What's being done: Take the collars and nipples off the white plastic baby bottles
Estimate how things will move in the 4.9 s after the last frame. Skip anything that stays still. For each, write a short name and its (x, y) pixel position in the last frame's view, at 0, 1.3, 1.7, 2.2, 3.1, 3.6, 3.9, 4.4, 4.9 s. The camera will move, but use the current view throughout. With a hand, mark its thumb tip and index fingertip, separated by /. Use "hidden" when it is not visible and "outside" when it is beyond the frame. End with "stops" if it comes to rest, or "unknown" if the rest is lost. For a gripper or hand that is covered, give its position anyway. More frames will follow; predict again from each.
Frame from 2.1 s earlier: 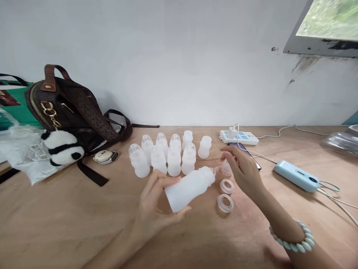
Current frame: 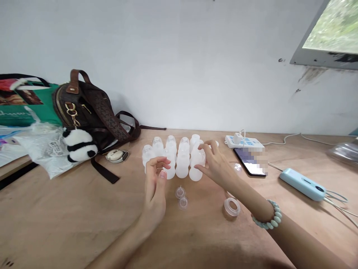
white plastic baby bottle: (212, 151) (212, 151) (212, 151) (212, 151) (224, 161) (178, 184) (181, 191) (188, 202) (188, 201)
translucent screw collar: (232, 208) (183, 203) (185, 217) (194, 222) (200, 224) (202, 211) (216, 188) (216, 193) (217, 195)
clear silicone nipple: (183, 202) (183, 205) (186, 216) (195, 219) (201, 222) (203, 208) (222, 189) (224, 191) (225, 193)
left hand: (161, 168)/(167, 161) (178, 203)/(182, 195) (197, 223)/(190, 221) (194, 229)/(191, 222) (196, 220)/(184, 184) (173, 180)/(171, 179) (174, 179)/(177, 185) (187, 203)/(183, 194) (183, 192)/(182, 193)
right hand: (198, 162)/(198, 151) (187, 199)/(184, 201) (190, 214)/(190, 218) (200, 213)/(201, 223) (232, 158)/(235, 149) (197, 223)/(195, 208) (217, 192)/(210, 183) (212, 180)/(202, 182) (211, 200)/(208, 190)

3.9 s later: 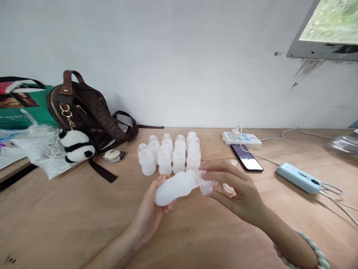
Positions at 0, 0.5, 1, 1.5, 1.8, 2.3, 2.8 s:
white plastic baby bottle: (176, 188) (182, 198) (182, 197) (189, 212) (181, 192) (182, 197) (181, 203)
translucent screw collar: (205, 183) (206, 188) (207, 191) (212, 205) (204, 185) (212, 186) (215, 195)
clear silicone nipple: (211, 184) (213, 186) (216, 189) (215, 184) (214, 181) (223, 184) (228, 191)
clear dome bottle cap: (232, 164) (232, 164) (232, 164) (232, 164) (232, 167) (228, 185) (233, 191)
left hand: (167, 176)/(172, 182) (180, 199)/(175, 190) (176, 189)/(175, 189) (186, 224)/(190, 214) (176, 192)/(173, 186) (175, 192)/(172, 190) (175, 196)/(170, 193)
right hand: (208, 187)/(201, 179) (205, 176)/(196, 179) (203, 195)/(201, 185) (211, 187)/(211, 199) (226, 158)/(232, 159) (224, 188)/(219, 178) (225, 199)/(220, 183)

